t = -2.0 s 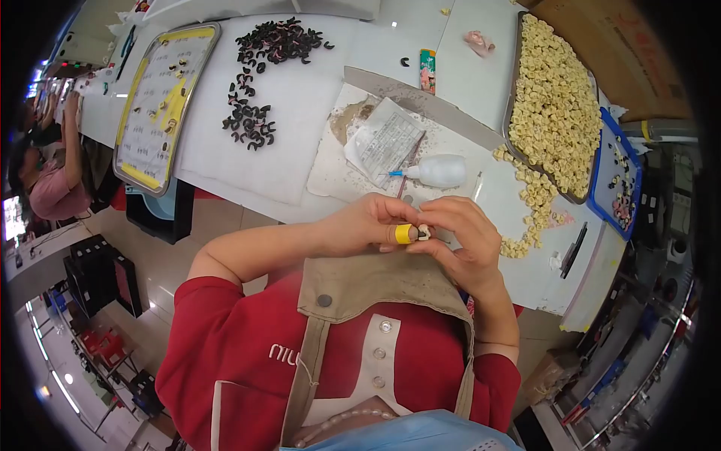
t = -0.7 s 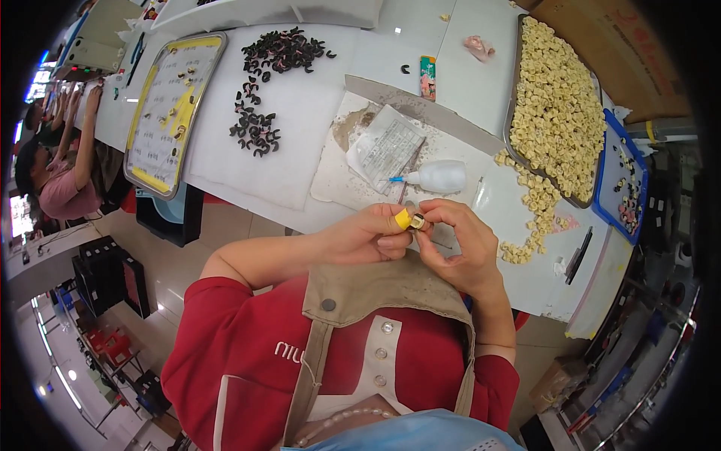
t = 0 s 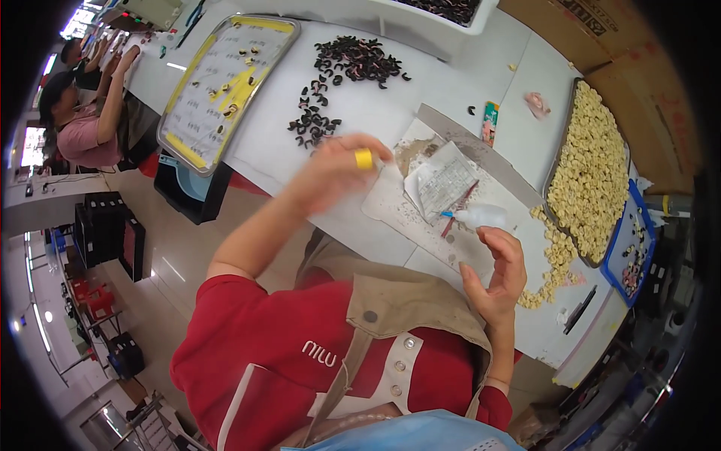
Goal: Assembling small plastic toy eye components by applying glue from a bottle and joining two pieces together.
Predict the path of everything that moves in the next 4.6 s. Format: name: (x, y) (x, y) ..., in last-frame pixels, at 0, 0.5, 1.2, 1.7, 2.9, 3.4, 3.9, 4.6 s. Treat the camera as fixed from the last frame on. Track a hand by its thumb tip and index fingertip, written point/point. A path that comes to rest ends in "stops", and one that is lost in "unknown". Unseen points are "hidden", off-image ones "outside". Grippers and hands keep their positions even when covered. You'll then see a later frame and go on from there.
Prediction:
glue bottle with blue nozzle: (481, 218) (481, 218) (477, 225) (511, 281) (503, 292) (496, 244) (498, 265) (478, 231)
black curved plastic piece: hidden hidden hidden (423, 240) hidden (414, 232) (412, 226) (412, 225)
cream plastic eye piece: hidden hidden hidden (424, 242) hidden (414, 235) (412, 228) (411, 228)
black curved plastic piece: hidden hidden hidden (451, 246) hidden (442, 237) stops
left hand: (368, 159)/(383, 152) (332, 87)/(329, 78) (416, 232)/(427, 213) (443, 259)/(455, 239) unknown
right hand: (467, 267)/(487, 238) (474, 260)/(482, 246) (476, 236)/(491, 216) (502, 283)/(517, 275) (492, 292)/(510, 285) (501, 242)/(504, 240) (493, 264)/(503, 259) (481, 228)/(487, 223)

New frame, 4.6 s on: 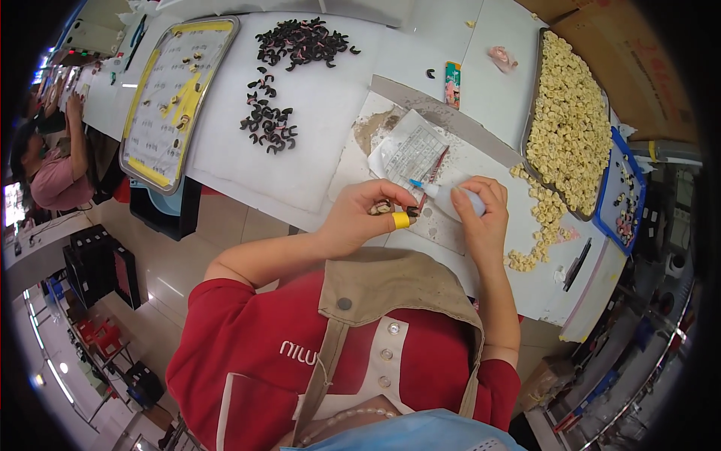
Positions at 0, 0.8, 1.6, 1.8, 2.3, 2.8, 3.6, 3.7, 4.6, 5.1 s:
black curved plastic piece: (382, 205) hidden (401, 219) (410, 221) (420, 229) (424, 238) hidden hidden (405, 238) hidden
cream plastic eye piece: (382, 209) hidden (401, 223) (410, 223) (421, 232) (424, 242) hidden hidden (403, 241) hidden
black curved plastic piece: (412, 211) (432, 229) (432, 226) (441, 227) (448, 238) (447, 256) (438, 259) (439, 258) (425, 224) hidden
cream plastic eye piece: hidden hidden (528, 218) (471, 244) (453, 241) (450, 258) (443, 260) (444, 260) (429, 226) hidden
left hand: (404, 223)/(410, 204) (421, 240)/(431, 222) (421, 239)/(432, 220) (433, 239)/(442, 222) (436, 241)/(445, 234) (446, 252)/(448, 247) (436, 264)/(446, 257) (435, 267)/(444, 261) (415, 220)/(434, 222) (177, 98)/(180, 85)
right hand: (459, 196)/(465, 190) (536, 215)/(541, 214) (526, 224)/(532, 215) (460, 250)/(476, 237) (443, 256)/(457, 231) (441, 268)/(456, 248) (429, 277)/(447, 247) (428, 279)/(446, 250) (438, 241)/(445, 216) (463, 228)/(466, 208)

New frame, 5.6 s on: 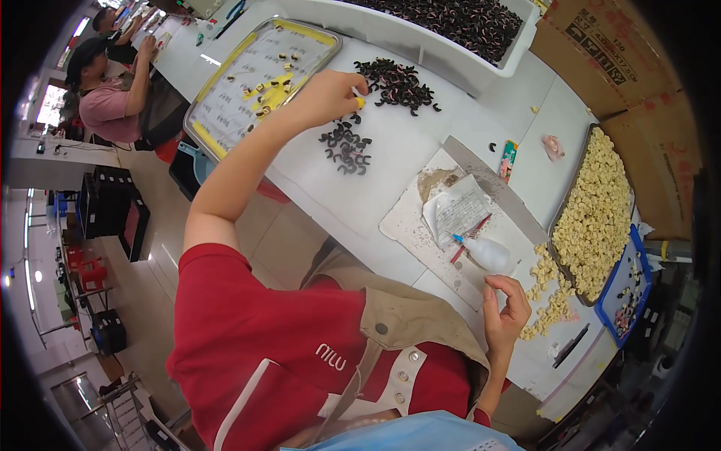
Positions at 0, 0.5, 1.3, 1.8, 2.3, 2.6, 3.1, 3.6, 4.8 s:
glue bottle with blue nozzle: (487, 254) (487, 254) (487, 254) (507, 284) (512, 318) (507, 320) (510, 324) (507, 324) (486, 253)
black curved plastic piece: hidden hidden hidden (458, 271) (461, 278) (459, 277) (461, 281) (459, 279) (469, 287)
left hand: (356, 101)/(361, 95) (347, 109)/(348, 102) (411, 191)/(422, 185) (449, 266)/(462, 263) (452, 288)/(467, 272) (447, 287)/(466, 273) (449, 290)/(466, 276) (448, 287)/(466, 274) (461, 292)/(473, 285)
right hand: (490, 291)/(493, 282) (502, 274)/(504, 266) (495, 262)/(505, 244) (498, 293)/(510, 282) (507, 323)/(521, 311) (499, 319)/(517, 315) (501, 324)/(518, 319) (498, 327)/(515, 321) (495, 309)/(500, 302)

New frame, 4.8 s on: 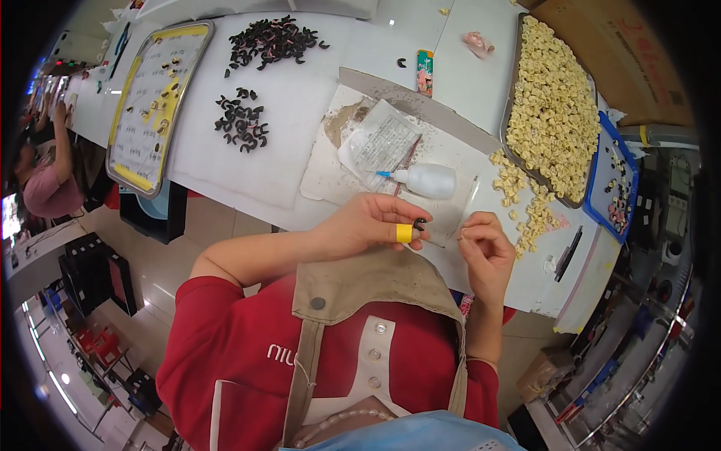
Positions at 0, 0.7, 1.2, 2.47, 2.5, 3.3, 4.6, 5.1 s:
glue bottle with blue nozzle: (427, 180) (427, 180) (427, 180) (427, 180) (427, 180) (427, 180) (427, 180) (461, 206)
black curved plastic piece: (419, 224) (421, 235) (426, 240) (418, 239) (418, 239) (415, 227) hidden hidden
cream plastic eye piece: (461, 236) (424, 240) (428, 243) (420, 244) (420, 243) (418, 229) hidden hidden
left hand: (410, 234)/(425, 221) (412, 236)/(427, 231) (420, 242)/(432, 239) (410, 242)/(425, 238) (411, 241)/(426, 237) (406, 220)/(419, 227) (319, 165)/(335, 144) (386, 211)/(404, 198)
right hand: (461, 240)/(465, 231) (425, 244)/(431, 224) (411, 253)/(424, 235) (407, 259)/(424, 234) (407, 258)/(424, 233) (422, 242)/(427, 225) (445, 184)/(454, 162) (452, 220)/(466, 199)

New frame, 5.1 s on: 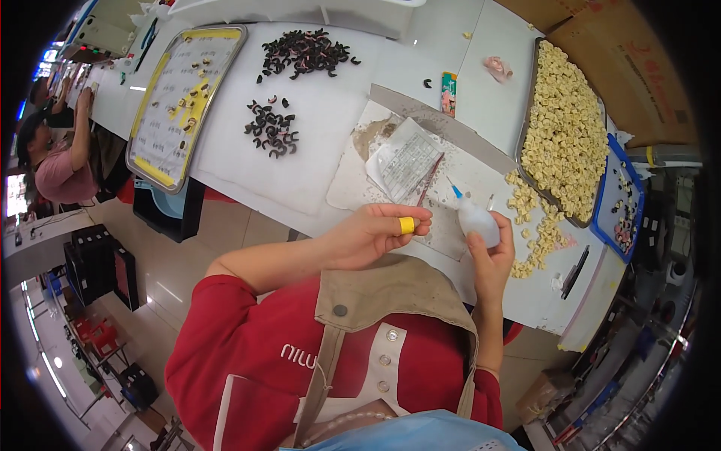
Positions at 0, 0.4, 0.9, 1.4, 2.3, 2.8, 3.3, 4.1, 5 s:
glue bottle with blue nozzle: (478, 222) (486, 240) (493, 261) (497, 265) (495, 263) (498, 261) (496, 263) (502, 261) (497, 251)
left hand: (408, 223)/(425, 213) (411, 226)/(424, 216) (413, 236)/(423, 222) (415, 239)/(426, 224) (414, 239)/(430, 219) (418, 239)/(431, 219) (416, 242)/(431, 222) (414, 235)/(431, 220) (406, 221)/(417, 213)
right hand: (468, 235)/(482, 216) (480, 252)/(491, 232) (493, 269)/(503, 251) (498, 269)/(509, 256) (496, 265)/(503, 254) (495, 263)/(509, 252) (489, 264)/(506, 255) (501, 261)/(512, 252) (498, 247)/(507, 240)

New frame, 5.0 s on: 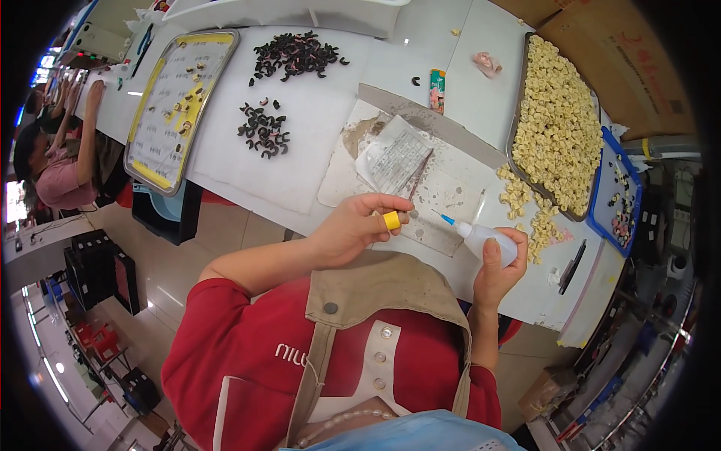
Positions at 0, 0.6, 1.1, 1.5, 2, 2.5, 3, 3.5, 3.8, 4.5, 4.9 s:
glue bottle with blue nozzle: (488, 244) (489, 245) (482, 249) (482, 252) (483, 256) (475, 257) (474, 258) (444, 198) (445, 192) stops
black curved plastic piece: (403, 216) (407, 213) (413, 219) (414, 221) (415, 221) (414, 223) (414, 224) (411, 218) (416, 220) (426, 230) (428, 239)
cream plastic eye piece: hidden hidden hidden hidden hidden hidden hidden hidden hidden (457, 243) (432, 243)
left hand: (396, 216)/(408, 208) (402, 217)/(414, 202) (408, 234)/(421, 212) (408, 233)/(423, 214) (407, 234)/(423, 215) (407, 236)/(421, 215) (407, 235)/(421, 216) (404, 232)/(421, 211) (402, 230)/(428, 217) (418, 240)/(433, 225) (418, 243)/(434, 235)
right hand: (490, 241)/(499, 234) (489, 244)/(499, 236) (483, 254)/(498, 243) unknown

